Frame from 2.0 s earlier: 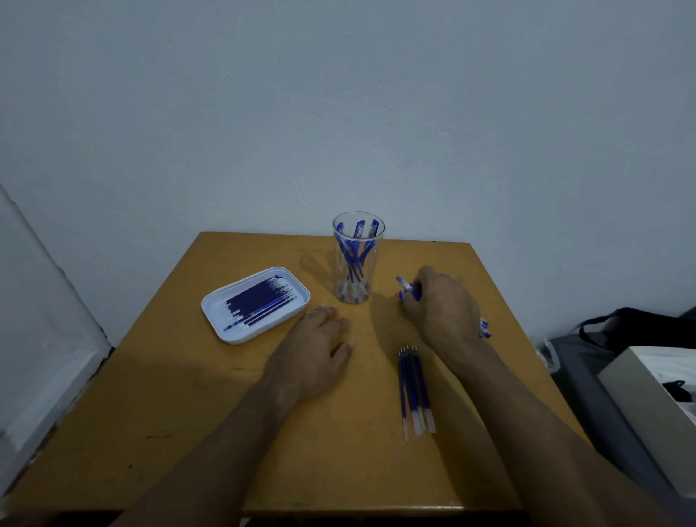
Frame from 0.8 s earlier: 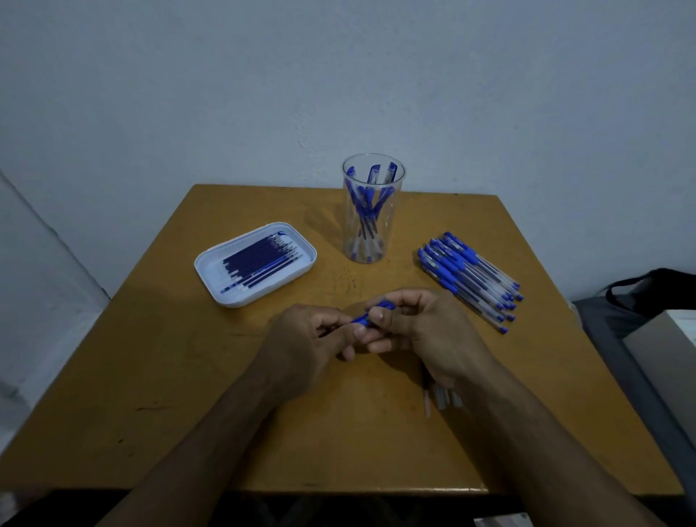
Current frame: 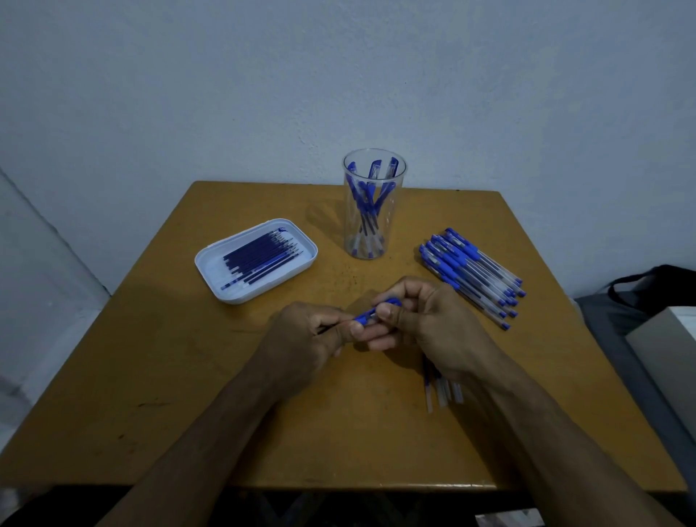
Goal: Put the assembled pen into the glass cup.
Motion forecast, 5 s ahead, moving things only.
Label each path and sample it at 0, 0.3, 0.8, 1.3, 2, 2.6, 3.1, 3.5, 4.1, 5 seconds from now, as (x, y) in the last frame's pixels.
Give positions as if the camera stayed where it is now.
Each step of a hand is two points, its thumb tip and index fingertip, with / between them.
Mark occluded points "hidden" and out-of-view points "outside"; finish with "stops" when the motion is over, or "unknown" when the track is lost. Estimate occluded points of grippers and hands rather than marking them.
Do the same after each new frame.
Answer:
clear pen with blue grip: (346, 323) (336, 311) (325, 306) (339, 326) (341, 324) (341, 324) (329, 305) (333, 311) (340, 317) (339, 318)
blue pen cap: (386, 305) (394, 282) (365, 317) stops
small metal pen tip cone: hidden (366, 293) (355, 281) (377, 317) (377, 312) (377, 315) (372, 324) (363, 338) stops
blue ink refill: hidden hidden hidden hidden hidden hidden (354, 285) (364, 293) (400, 283) (403, 336)
left hand: (360, 324)/(367, 330) (350, 305)/(357, 311) (333, 305)/(335, 284) (357, 330)/(361, 304) (354, 328)/(361, 311) (356, 327)/(360, 310) (338, 303)/(340, 290) (345, 312)/(348, 295) (353, 318)/(354, 310) (353, 319)/(353, 311)
right hand: (380, 308)/(376, 308) (393, 282)/(384, 278) (371, 319)/(362, 309) (375, 295)/(379, 319) (376, 312)/(372, 308) (374, 301)/(376, 314) (368, 321)/(371, 318) (361, 334)/(367, 321) (442, 258)/(432, 258) (393, 324)/(396, 315)

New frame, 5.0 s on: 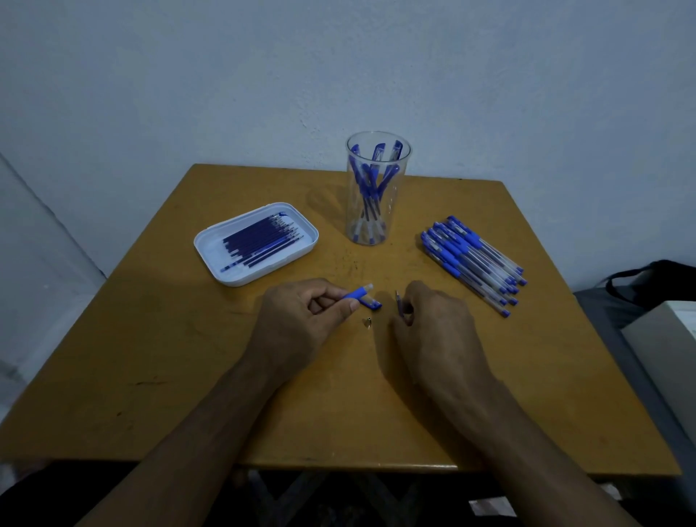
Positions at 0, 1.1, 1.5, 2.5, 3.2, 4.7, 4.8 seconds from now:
clear pen with blue grip: (339, 301) (340, 302) (340, 301) (148, 240) (230, 241) (350, 297) (349, 298)
blue ink refill: (403, 321) (422, 337) (425, 345) stops
blue ink refill: hidden hidden hidden (262, 256) (274, 255) (418, 252) (406, 260)
left hand: (354, 302)/(354, 295) (353, 302)/(353, 295) (354, 302)/(354, 295) (153, 232)/(157, 238) (233, 237)/(234, 242) (361, 298)/(362, 294) (360, 298)/(363, 294)
right hand: (394, 308)/(397, 300) (411, 348)/(399, 311) (406, 345)/(398, 310) (268, 248)/(260, 248) (296, 249)/(281, 258) (407, 255)/(400, 264) (400, 258)/(391, 264)

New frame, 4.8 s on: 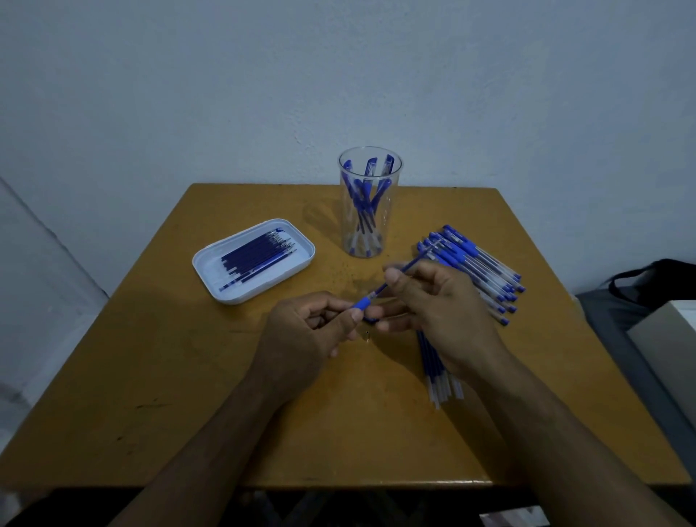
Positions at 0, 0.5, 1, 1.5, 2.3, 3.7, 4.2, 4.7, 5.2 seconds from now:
clear pen with blue grip: (346, 313) (337, 300) (342, 309) (348, 318) (349, 322) (322, 293) (340, 309) (349, 313) (347, 313)
blue pen cap: (369, 318) (369, 318) (369, 318) (369, 318) (369, 318) (365, 310) (393, 276) (387, 285) (384, 293)
small metal pen tip cone: (367, 338) (367, 338) (383, 292) (386, 296) (380, 306) (342, 263) (371, 285) hidden hidden
blue ink refill: (400, 273) (359, 277) (370, 285) (377, 301) hidden hidden hidden hidden hidden
left hand: (356, 312)/(359, 309) (342, 297)/(345, 301) (350, 306)/(353, 307) (360, 319)/(363, 311) (362, 326)/(365, 314) (328, 293)/(329, 291) (355, 312)/(355, 305) (355, 321)/(361, 297) (349, 317)/(358, 298)
right hand: (395, 272)/(386, 278) (379, 289)/(373, 308) (384, 289)/(383, 291) (391, 294)/(385, 290) (383, 297)/(383, 308) (363, 309)/(362, 300) (397, 273)/(406, 261) (391, 285)/(395, 272) (390, 293)/(394, 284)

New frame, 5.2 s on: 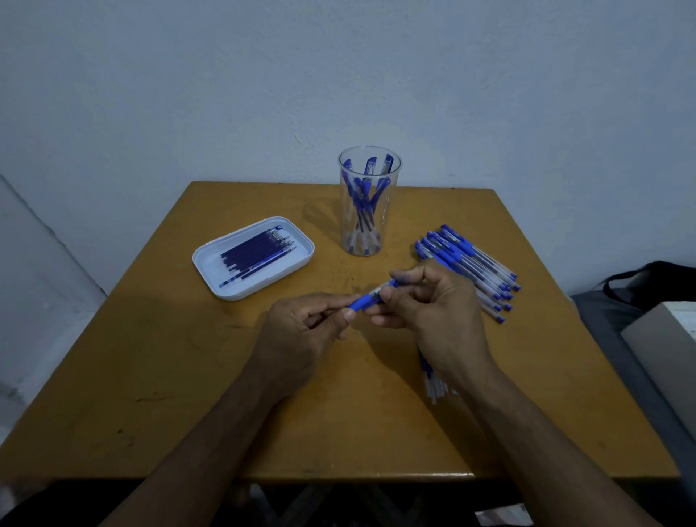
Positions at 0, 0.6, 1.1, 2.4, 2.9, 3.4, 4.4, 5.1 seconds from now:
clear pen with blue grip: (346, 309) (396, 240) (387, 149) hidden hidden hidden hidden hidden
blue pen cap: (383, 290) (441, 214) (410, 106) hidden hidden hidden hidden hidden
clear pen with blue grip: hidden hidden hidden hidden (456, 267) (372, 327) (337, 314) (312, 293)
blue pen cap: hidden hidden hidden hidden (427, 245) (377, 273) (368, 294) (366, 309)
left hand: (348, 313)/(358, 294) (340, 293)/(341, 266) (362, 292)/(358, 263) (363, 293)/(358, 266) (365, 294)/(358, 267) (349, 292)/(359, 286) (349, 312)/(352, 325) (319, 288)/(328, 282)
right hand: (388, 289)/(393, 281) (431, 216)/(451, 189) (407, 116)/(407, 93) (449, 266)/(443, 269) (432, 254)/(439, 250) (370, 281)/(371, 263) (365, 298)/(360, 298) (367, 308)/(360, 297)

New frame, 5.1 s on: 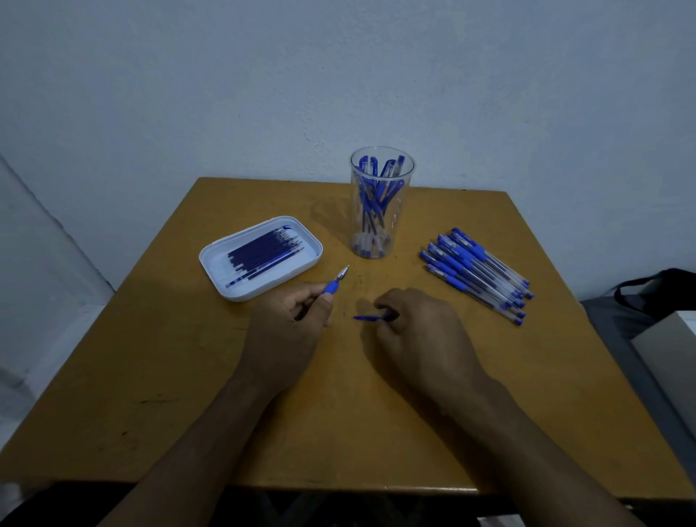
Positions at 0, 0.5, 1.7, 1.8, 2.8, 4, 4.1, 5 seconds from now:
clear pen with blue grip: (321, 298) (334, 313) (341, 322) (342, 323) (336, 310) (339, 315) stops
small metal pen tip cone: (343, 272) (369, 294) (379, 309) (379, 312) (394, 289) (374, 332) stops
blue ink refill: hidden hidden hidden hidden (368, 291) (377, 294) (386, 289) (410, 354)
left hand: (327, 293)/(337, 288) (349, 319)/(351, 295) (355, 323)/(359, 306) (355, 324)/(359, 306) (347, 313)/(351, 297) (351, 317)/(358, 296) stops
right hand: (376, 314)/(369, 302) (394, 297)/(378, 287) (378, 314)/(371, 296) (375, 298)/(376, 309) (392, 287)/(391, 288) (382, 290)/(375, 292) (414, 267)/(404, 271) (399, 326)/(401, 311)

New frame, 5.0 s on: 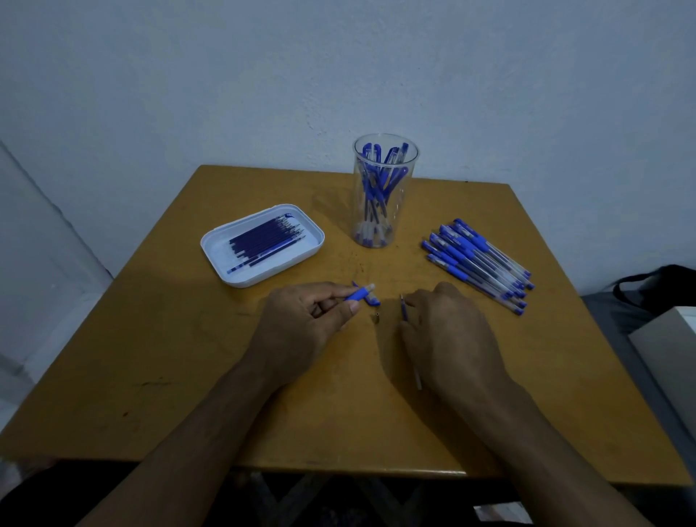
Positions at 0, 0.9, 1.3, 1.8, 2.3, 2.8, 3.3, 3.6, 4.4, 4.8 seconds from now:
clear pen with blue grip: (341, 301) (343, 303) (343, 303) (218, 247) (137, 239) (155, 241) (225, 245) (299, 273) (353, 299) (353, 300)
blue ink refill: (411, 340) (424, 343) (425, 343) hidden hidden hidden (425, 349) stops
blue ink refill: hidden hidden hidden hidden hidden (261, 264) (286, 247) (366, 260) (438, 249) (436, 252)
left hand: (356, 303)/(363, 284) (357, 304)/(363, 287) (355, 304)/(362, 286) (225, 240)/(227, 232) (144, 230)/(149, 223) (164, 234)/(164, 226) (228, 241)/(231, 232) (309, 272)/(314, 263) (363, 300)/(368, 287) (363, 303)/(369, 286)
right hand: (401, 313)/(402, 298) (409, 324)/(403, 308) (406, 326)/(403, 309) (314, 273)/(301, 256) (274, 270)/(256, 268) (264, 274)/(255, 268) (287, 251)/(278, 231) (368, 260)/(353, 260) (413, 263)/(401, 262) (414, 267)/(403, 264)

